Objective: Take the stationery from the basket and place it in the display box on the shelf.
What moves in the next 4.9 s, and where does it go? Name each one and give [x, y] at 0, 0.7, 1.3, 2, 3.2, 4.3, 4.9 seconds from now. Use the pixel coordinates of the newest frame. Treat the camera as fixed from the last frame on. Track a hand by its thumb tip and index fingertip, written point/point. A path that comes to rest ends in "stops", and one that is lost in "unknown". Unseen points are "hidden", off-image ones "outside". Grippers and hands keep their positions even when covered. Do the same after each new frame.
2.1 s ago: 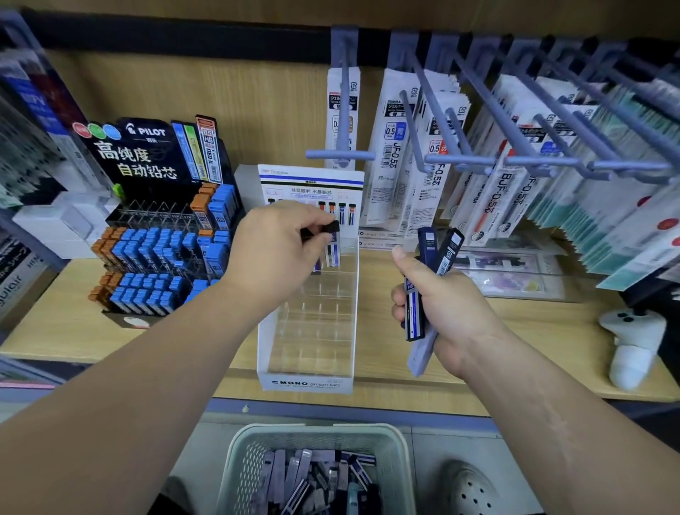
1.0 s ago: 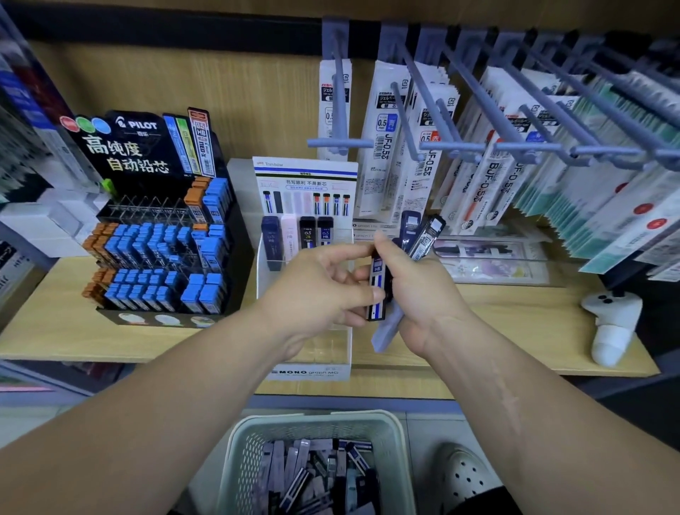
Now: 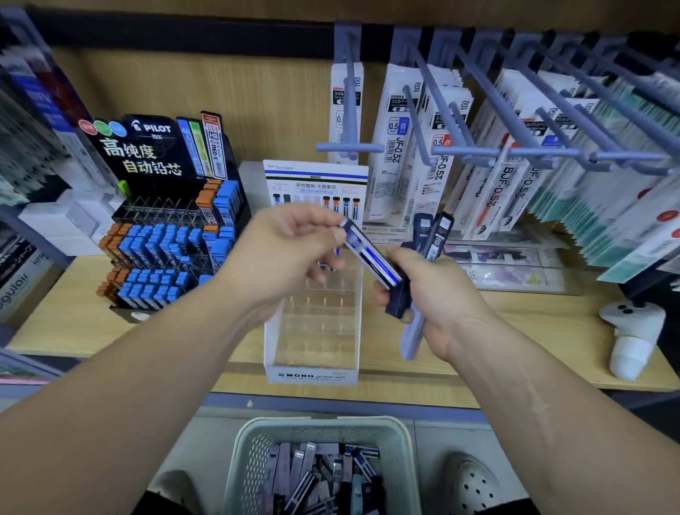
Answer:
black striped lead case: [371, 255] [332, 247] [329, 245] stops
navy lead case: [421, 234] [405, 243] [372, 255] [299, 252] [279, 245] hidden hidden
navy lead case: [399, 294] [393, 292] [382, 313] [369, 296] [368, 286] [318, 258] [278, 249]
black striped lead case: [436, 239] [421, 246] [391, 255] [383, 245] [387, 235] [373, 237] [384, 239]
light blue lead case: [412, 334] [410, 342] [409, 353] [393, 347] [382, 339] [371, 343] [380, 340]
left hand: [339, 237]/[345, 229] [330, 235]/[336, 224] [380, 244]/[379, 248] [282, 231]/[286, 221] [275, 228]/[276, 225] [289, 232]/[296, 233] [272, 237]/[277, 227]
right hand: [386, 245]/[378, 261] [373, 261]/[370, 275] [347, 282]/[356, 296] [335, 268]/[335, 286] [338, 253]/[325, 272] [324, 251]/[313, 277] [334, 261]/[326, 279]

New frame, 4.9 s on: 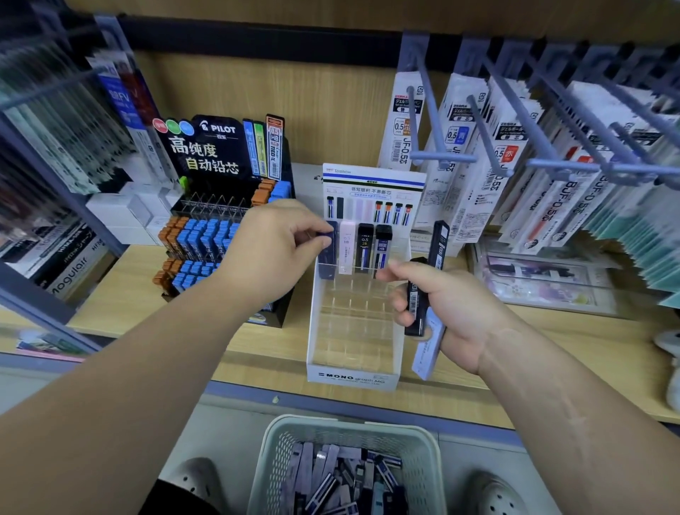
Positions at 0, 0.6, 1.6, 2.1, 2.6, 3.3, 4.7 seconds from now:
black striped lead case: [416, 298] [404, 306] [417, 253] [387, 244] [387, 252] [385, 253] [383, 264]
black striped lead case: [438, 247] [429, 247] [456, 235] [466, 250] [473, 255] [471, 259] [380, 232]
light blue lead case: [428, 348] [420, 353] [431, 353] [455, 357] [473, 361] [475, 364] [458, 339]
left hand: [324, 238]/[329, 229] [381, 236]/[384, 241] [383, 217]/[385, 216] [364, 217]/[371, 208] [386, 233]/[390, 220] [378, 238]/[388, 231] [365, 203]/[373, 192]
right hand: [386, 266]/[374, 283] [386, 299]/[356, 291] [413, 243]/[409, 279] [412, 256]/[417, 288] [418, 265]/[426, 283] [413, 271]/[440, 292] [432, 242]/[417, 269]

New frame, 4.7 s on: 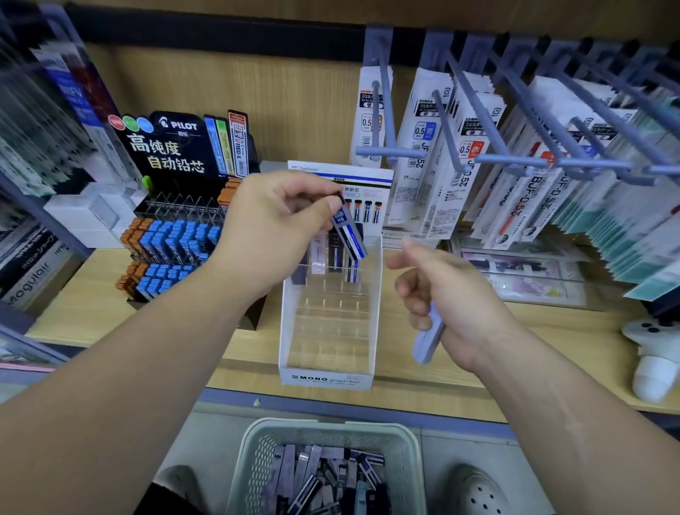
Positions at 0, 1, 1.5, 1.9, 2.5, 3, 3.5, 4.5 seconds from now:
black striped lead case: [347, 230] [353, 247] stops
light blue lead case: [428, 337] [438, 291] [394, 259] [373, 289] [393, 221] [374, 240] [371, 248] hidden
lilac lead case: hidden [427, 293] [385, 253] [366, 259] [302, 254] [291, 263] [287, 264] [320, 265]
left hand: [331, 201]/[339, 189] [410, 302]/[411, 314] [382, 278]/[375, 272] [361, 278]/[350, 289] [295, 265]/[304, 254] [281, 268]/[293, 265] [277, 267]/[289, 265] [277, 285]/[270, 262]
right hand: [402, 240]/[388, 267] [498, 187]/[440, 215] [409, 236]/[412, 243] [382, 251]/[389, 253] [406, 212]/[406, 193] [380, 230]/[376, 217] [379, 237]/[372, 227] [328, 255]/[321, 245]

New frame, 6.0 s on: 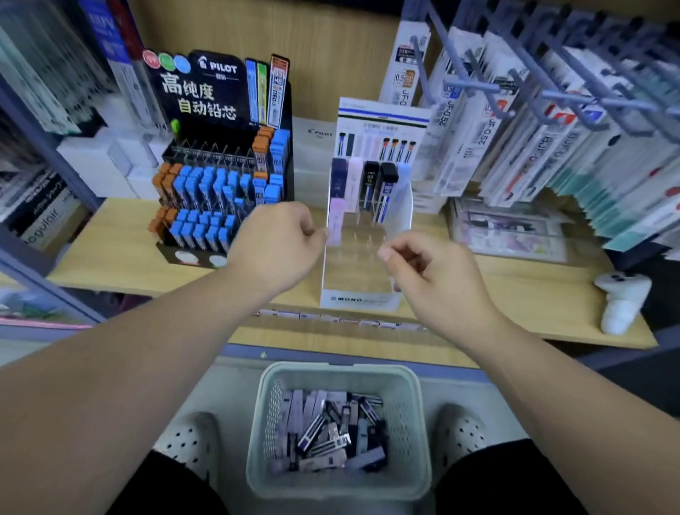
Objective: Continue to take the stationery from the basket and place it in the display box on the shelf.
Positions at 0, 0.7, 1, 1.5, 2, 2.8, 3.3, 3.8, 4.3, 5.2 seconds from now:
bunch of lilac and black lead cases: [324, 414] [324, 414] [324, 414] [318, 417] [313, 418] [304, 417] [303, 416] [309, 415] [337, 416] [367, 412]
left hand: [325, 225]/[310, 240] [257, 396]/[253, 401] [263, 397]/[267, 410] [261, 401]/[268, 412] [261, 400]/[269, 411] [260, 400]/[271, 407] [261, 400]/[271, 407] [261, 400]/[267, 414] [261, 401]/[264, 416] [351, 434]/[353, 436]
right hand: [383, 252]/[382, 262] [345, 414]/[360, 430] [335, 419]/[368, 402] [304, 400]/[335, 400] [292, 396]/[333, 400] [286, 408]/[301, 413] [285, 410]/[301, 403] [295, 412]/[304, 406] [322, 411]/[331, 411] [350, 409]/[355, 400]

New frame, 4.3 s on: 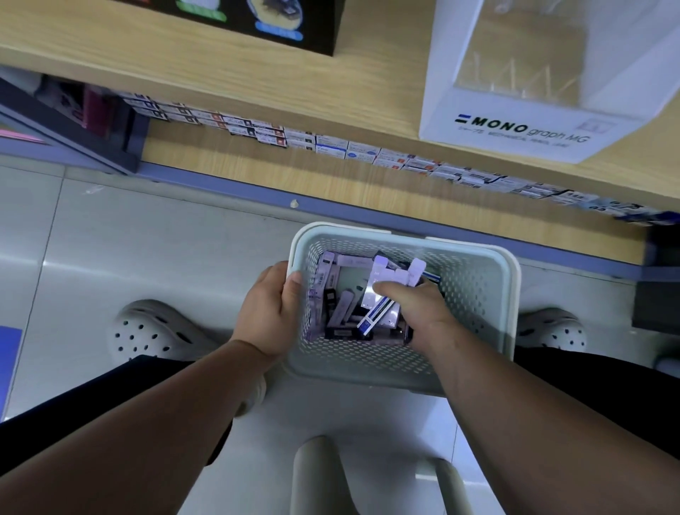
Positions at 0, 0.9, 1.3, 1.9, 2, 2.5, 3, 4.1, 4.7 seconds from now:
bunch of lilac and black lead cases: [389, 292] [438, 300] [436, 308] [437, 315] [439, 317] [475, 324] outside hidden hidden
black striped lead case: hidden hidden hidden [363, 280] [366, 280] [396, 275] [579, 229] outside outside
black striped lead case: hidden [429, 258] [426, 278] [426, 285] [427, 283] [444, 286] [625, 306] hidden hidden
left hand: [295, 272]/[299, 287] [414, 325]/[414, 326] [368, 296]/[348, 269] [361, 293]/[347, 287] [363, 290]/[354, 293] [410, 259]/[424, 281] [585, 314]/[593, 297] unknown
right hand: [372, 286]/[382, 284] [414, 294]/[423, 284] [421, 310]/[422, 300] [420, 318]/[425, 311] [423, 318]/[427, 310] [445, 341]/[439, 299] [606, 385]/[596, 325] unknown

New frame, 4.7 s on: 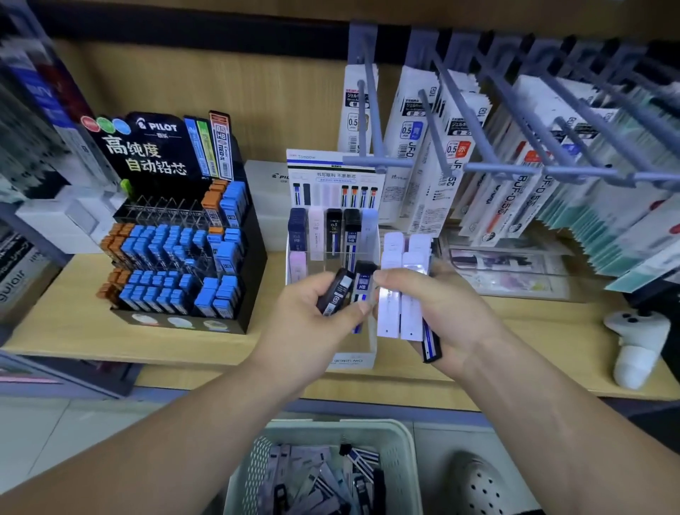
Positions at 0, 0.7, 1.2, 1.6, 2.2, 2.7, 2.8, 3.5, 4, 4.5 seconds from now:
bunch of lilac and black lead cases: [405, 289] [415, 284] [432, 285] [435, 285] [435, 288] [423, 291] [423, 290] [431, 290] stops
black striped lead case: [336, 292] [318, 225] [325, 206] [334, 217] [340, 228] [324, 222] [330, 231] [349, 234] [354, 238] [353, 239]
black striped lead case: [361, 294] [353, 250] [361, 239] [367, 241] [365, 247] [365, 241] stops
left hand: [366, 302]/[370, 297] [340, 232]/[344, 229] [342, 212]/[342, 211] [348, 220]/[353, 223] [356, 232]/[355, 218] [326, 209]/[333, 208] [335, 214]/[340, 213] [346, 221]/[348, 204] [352, 223]/[354, 208] [350, 225]/[349, 214]
right hand: [372, 277]/[379, 261] [381, 272]/[389, 252] [396, 275]/[404, 256] [399, 276]/[406, 257] [399, 277]/[404, 259] [388, 281]/[394, 261] [388, 281]/[396, 261] [396, 283]/[402, 263] stops

